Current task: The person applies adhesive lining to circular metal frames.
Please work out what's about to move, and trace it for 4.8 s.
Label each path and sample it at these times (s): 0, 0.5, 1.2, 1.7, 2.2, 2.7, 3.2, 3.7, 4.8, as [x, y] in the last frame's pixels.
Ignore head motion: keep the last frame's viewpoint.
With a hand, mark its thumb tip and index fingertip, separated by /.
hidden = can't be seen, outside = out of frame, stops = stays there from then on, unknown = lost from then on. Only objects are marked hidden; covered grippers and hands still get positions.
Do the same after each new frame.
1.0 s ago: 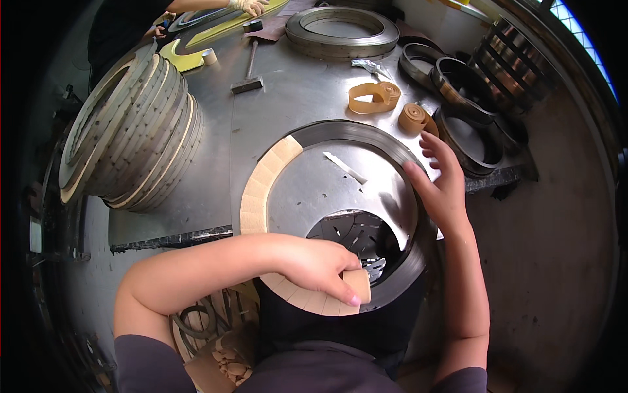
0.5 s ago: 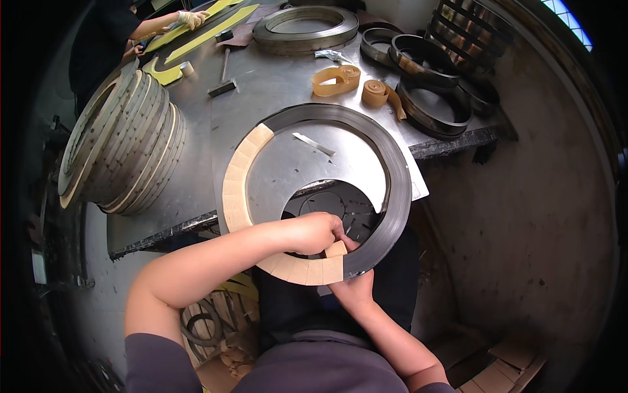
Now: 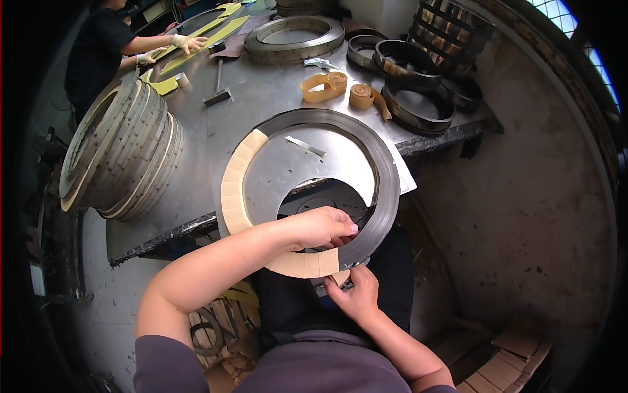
tan paper tape roll: [341, 277] [340, 276] [354, 287] [343, 228] [354, 267] [346, 224] [367, 259] [350, 215] [366, 210]
left hand: [357, 225]/[355, 236] [289, 157]/[292, 132] [272, 166]/[275, 148] [345, 244]/[345, 221] [330, 235]/[337, 234] [354, 236]/[353, 227] [340, 229]/[346, 227] [351, 219]/[351, 208] [373, 210]/[377, 219]
right hand: [329, 279]/[337, 265] [328, 282]/[338, 271] [347, 296]/[358, 282] [339, 241]/[359, 222] [340, 269]/[351, 249] [346, 240]/[362, 214] [357, 265]/[365, 246] [362, 230]/[378, 208] [380, 181]/[393, 144]

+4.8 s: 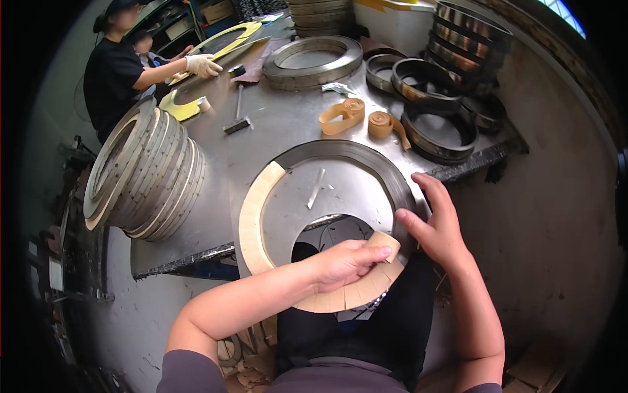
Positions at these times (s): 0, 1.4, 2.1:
tan paper tape roll: [383, 247] [357, 284] [355, 310]
left hand: [388, 249]/[394, 255] [353, 294]/[356, 290] [342, 270]/[346, 270]
right hand: [397, 218]/[413, 177] [382, 186]/[392, 149] [344, 314]/[355, 295]

